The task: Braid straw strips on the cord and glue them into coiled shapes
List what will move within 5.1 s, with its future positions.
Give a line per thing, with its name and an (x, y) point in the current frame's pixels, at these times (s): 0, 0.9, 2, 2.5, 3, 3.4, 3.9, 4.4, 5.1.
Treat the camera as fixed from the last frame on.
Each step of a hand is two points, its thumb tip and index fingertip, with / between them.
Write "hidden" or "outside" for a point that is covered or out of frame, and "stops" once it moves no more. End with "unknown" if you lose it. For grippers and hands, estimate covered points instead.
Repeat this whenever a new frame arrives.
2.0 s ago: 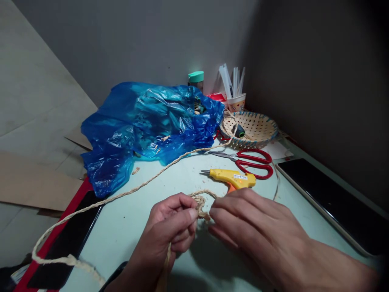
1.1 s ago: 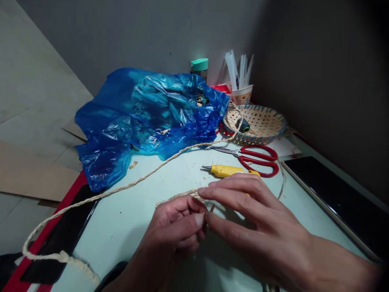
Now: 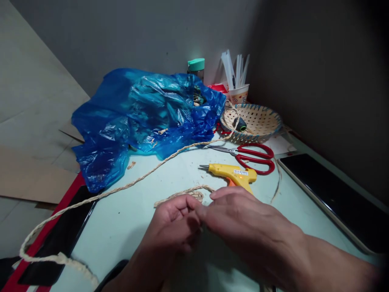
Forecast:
short twisted straw strip: hidden (204, 214) (301, 280) (268, 259) (219, 238) (228, 279) (186, 241) (175, 227) (198, 237)
left hand: (213, 209)/(201, 218) (200, 210)/(211, 235) (238, 260)/(222, 189) (181, 198)/(172, 235) (200, 197)/(207, 206) (238, 244)/(242, 228) (203, 207)/(220, 222) (185, 190)/(211, 184) (217, 235)/(227, 217)
right hand: (218, 241)/(190, 229) (248, 200)/(252, 152) (229, 219)/(255, 242) (226, 188)/(239, 213) (230, 201)/(220, 223) (213, 208)/(235, 240) (266, 133)/(271, 183) (236, 182)/(216, 182) (208, 199)/(214, 216)

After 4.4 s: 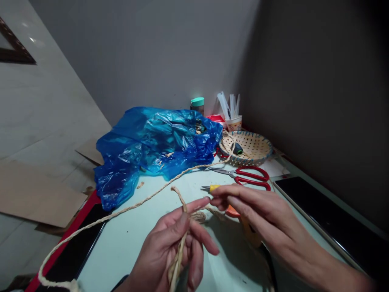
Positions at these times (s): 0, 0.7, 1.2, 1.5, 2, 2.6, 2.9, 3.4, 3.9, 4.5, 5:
short twisted straw strip: (182, 239) (201, 251) (193, 262) (191, 255) (183, 247) (194, 233) (196, 260) (175, 256) (161, 241) (134, 219) (147, 218)
coiled straw piece with cord tail: (196, 216) (196, 216) (196, 216) (196, 216) (196, 216) (196, 216) (196, 216) (196, 216) (196, 216) (196, 216) (184, 222)
left hand: (190, 207)/(211, 202) (216, 246)/(227, 235) (206, 228)/(220, 208) (207, 223)/(212, 210) (198, 215)/(202, 226) (209, 226)/(208, 258) (214, 240)/(215, 271) (201, 219)/(209, 247) (184, 203)/(199, 214) (148, 191)/(152, 172) (158, 191)/(154, 185)
right hand: (228, 200)/(214, 200) (208, 215)/(213, 230) (215, 206)/(204, 210) (225, 200)/(222, 206) (218, 266)/(235, 280) (219, 216)/(228, 229) (224, 232)/(246, 251) (238, 180)/(254, 208) (237, 205)/(218, 199) (210, 207)/(196, 210) (206, 225)/(204, 227)

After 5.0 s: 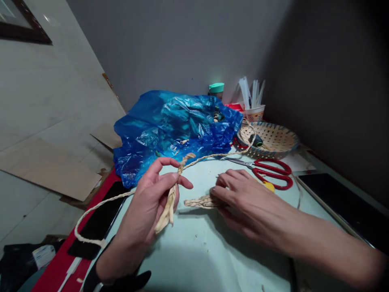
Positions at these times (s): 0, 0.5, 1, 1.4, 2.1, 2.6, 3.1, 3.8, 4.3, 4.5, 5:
short twisted straw strip: (171, 195) (178, 214) (184, 227) (192, 221) (219, 182) (209, 182) (209, 181) (209, 186) stops
coiled straw piece with cord tail: (207, 202) (251, 192) (250, 198) (241, 209) (255, 201) (249, 205) (246, 209) (250, 222) (251, 224) (249, 221) (237, 210)
left hand: (182, 171)/(178, 165) (203, 188)/(204, 192) (211, 200)/(217, 205) (215, 207)/(210, 207) (230, 203)/(226, 201) (217, 192)/(216, 193) (219, 189)/(217, 182) (222, 193)/(218, 193) (225, 191)/(222, 190) (221, 191)/(220, 184) (221, 196)/(222, 189)
right hand: (225, 208)/(223, 210) (259, 207)/(239, 193) (254, 216)/(246, 214) (234, 227)/(239, 229) (235, 219)/(225, 219) (233, 215)/(232, 231) (230, 211)/(221, 226) (231, 210)/(213, 223) (227, 205)/(219, 224) (228, 201)/(223, 226) (226, 214)/(226, 229)

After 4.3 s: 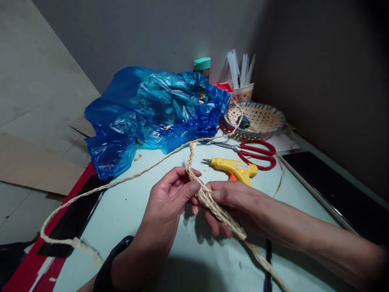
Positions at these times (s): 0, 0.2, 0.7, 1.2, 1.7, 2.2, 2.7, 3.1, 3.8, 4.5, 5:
short twisted straw strip: (190, 173) (189, 171) (189, 172) (192, 174) (210, 188) (206, 183) (205, 194) hidden hidden hidden hidden
coiled straw piece with cord tail: (220, 213) (218, 210) (206, 199) (206, 200) (227, 243) (218, 223) (215, 220) (208, 206) (221, 186) (222, 194) (222, 195)
left hand: (202, 177)/(201, 175) (199, 177)/(200, 170) (200, 182)/(202, 174) (201, 184)/(207, 179) (218, 203)/(226, 200) (199, 183)/(203, 185) (193, 181)/(197, 183) (189, 178)/(189, 167) (198, 183)/(191, 179) (197, 199)/(207, 187) (199, 203)/(207, 190)
right hand: (205, 191)/(196, 211) (205, 187)/(200, 212) (204, 200)/(205, 214) (205, 207)/(204, 215) (220, 169)/(225, 172) (228, 185)/(222, 190) (218, 202)/(211, 207) (206, 231)/(197, 201) (227, 197)/(217, 179) (232, 208)/(223, 192) (234, 210)/(213, 180)

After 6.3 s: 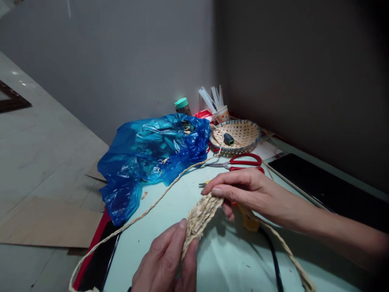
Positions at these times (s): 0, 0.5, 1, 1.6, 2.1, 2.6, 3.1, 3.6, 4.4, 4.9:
coiled straw piece with cord tail: (201, 216) (205, 217) (206, 227) (197, 223) (198, 232) (198, 231) (188, 202) (177, 199) (180, 202) (184, 203)
left hand: (188, 246)/(186, 222) (190, 235)/(195, 222) (196, 231)/(203, 224) (177, 206)/(183, 210) (205, 224)/(214, 234) (212, 227)/(218, 260) (188, 209)/(192, 217) (181, 206)/(184, 219) (182, 204)/(190, 207) (187, 207)/(193, 209)
right hand: (208, 188)/(203, 200) (206, 233)/(192, 188) (207, 232)/(201, 234) (211, 228)/(201, 230) (212, 230)/(211, 245) (213, 234)/(185, 223) (211, 191)/(206, 189) (193, 165)/(193, 173) (194, 212)/(193, 217) (191, 230)/(188, 211)

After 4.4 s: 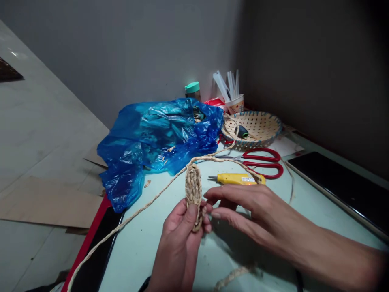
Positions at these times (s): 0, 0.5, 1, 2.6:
coiled straw piece with cord tail: (193, 195) (197, 196) (215, 200) (161, 187)
left hand: (196, 197)/(204, 200) (202, 201)/(207, 203) (216, 208)/(222, 229) (170, 194)/(170, 189)
right hand: (212, 207)/(209, 212) (208, 227)/(202, 205) (216, 189)/(226, 197) (275, 148)/(273, 154)

